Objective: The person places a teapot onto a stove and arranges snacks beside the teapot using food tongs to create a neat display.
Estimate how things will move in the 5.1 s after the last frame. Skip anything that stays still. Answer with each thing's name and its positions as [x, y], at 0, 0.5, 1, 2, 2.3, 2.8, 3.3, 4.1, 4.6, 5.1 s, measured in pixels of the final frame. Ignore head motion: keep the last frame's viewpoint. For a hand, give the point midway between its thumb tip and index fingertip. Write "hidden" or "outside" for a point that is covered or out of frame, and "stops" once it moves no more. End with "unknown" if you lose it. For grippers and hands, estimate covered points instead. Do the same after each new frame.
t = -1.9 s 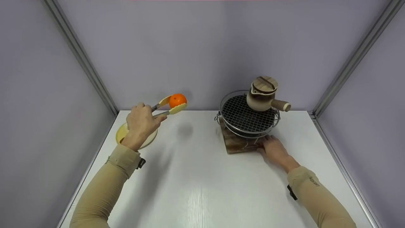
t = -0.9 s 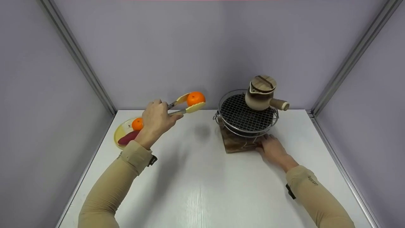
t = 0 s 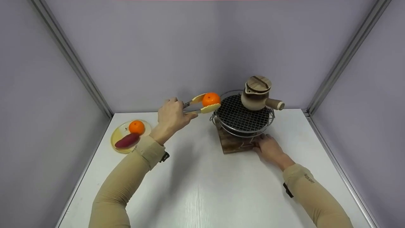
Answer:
metal tongs with yellow tips: [194, 112] [201, 111] [207, 109] [214, 106] [216, 107] [217, 107] [218, 107] [217, 106] [214, 106] [208, 105]
orange tangerine: [211, 101] [217, 101] [221, 100] [228, 98] stops
left hand: [189, 114] [196, 113] [201, 110] [210, 105] [211, 105] [212, 106] [212, 106] [210, 105] [208, 105] [201, 105]

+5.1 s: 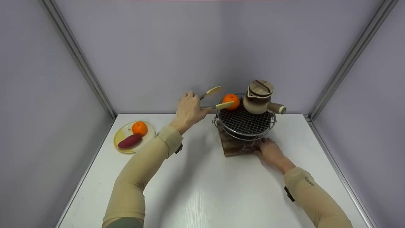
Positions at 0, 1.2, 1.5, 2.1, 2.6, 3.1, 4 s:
metal tongs with yellow tips: [211, 108] [192, 109] [186, 110] [176, 112] [172, 116] [165, 122] [152, 129]
left hand: [204, 108] [185, 110] [180, 110] [170, 112] [166, 118] [158, 124] [145, 130]

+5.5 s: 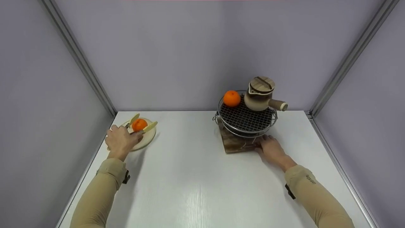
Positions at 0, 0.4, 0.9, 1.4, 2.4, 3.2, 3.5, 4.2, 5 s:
orange tangerine: [140, 125] [140, 125] [140, 125] [140, 125] [139, 124] [140, 123] [141, 122] [143, 118] [151, 115]

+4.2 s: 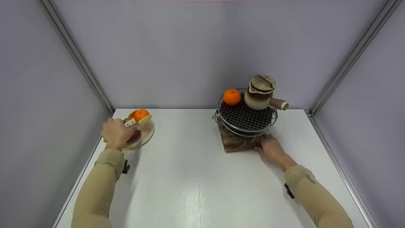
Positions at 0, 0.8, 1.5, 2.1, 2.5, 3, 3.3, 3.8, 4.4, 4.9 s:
metal tongs with yellow tips: [135, 125] [140, 123] [145, 122] [151, 121] [157, 120] [164, 121] [171, 121] [179, 121] [188, 120] [197, 117]
orange tangerine: [142, 116] [149, 113] [155, 112] [163, 111] [169, 110] [178, 110] [186, 109] [195, 110] [205, 109] [215, 109]
left hand: [128, 129] [133, 127] [138, 126] [145, 125] [150, 124] [158, 124] [165, 123] [174, 122] [183, 120] [193, 118]

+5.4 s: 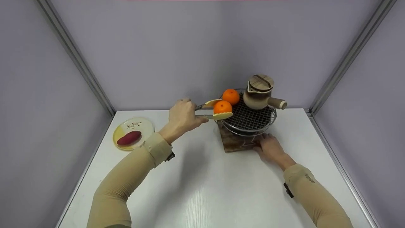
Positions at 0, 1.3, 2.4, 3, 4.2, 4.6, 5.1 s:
metal tongs with yellow tips: [205, 117] [210, 119] [213, 118] [211, 119] [209, 117] [202, 115] [193, 117]
orange tangerine: [223, 109] [228, 111] [231, 111] stops
left hand: [200, 118] [206, 121] [208, 120] [206, 121] [205, 119] [197, 115] [188, 116]

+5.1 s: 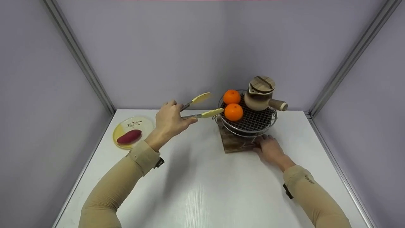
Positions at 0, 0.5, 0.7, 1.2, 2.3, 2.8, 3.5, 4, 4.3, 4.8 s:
metal tongs with yellow tips: [194, 117] [185, 121] [182, 122] [175, 125] [156, 131] [148, 134] [133, 140] [124, 145] [120, 148] [117, 148]
left hand: [189, 116] [180, 120] [177, 122] [170, 126] [150, 133] [142, 135] [127, 142] [118, 146] [114, 149] [109, 151]

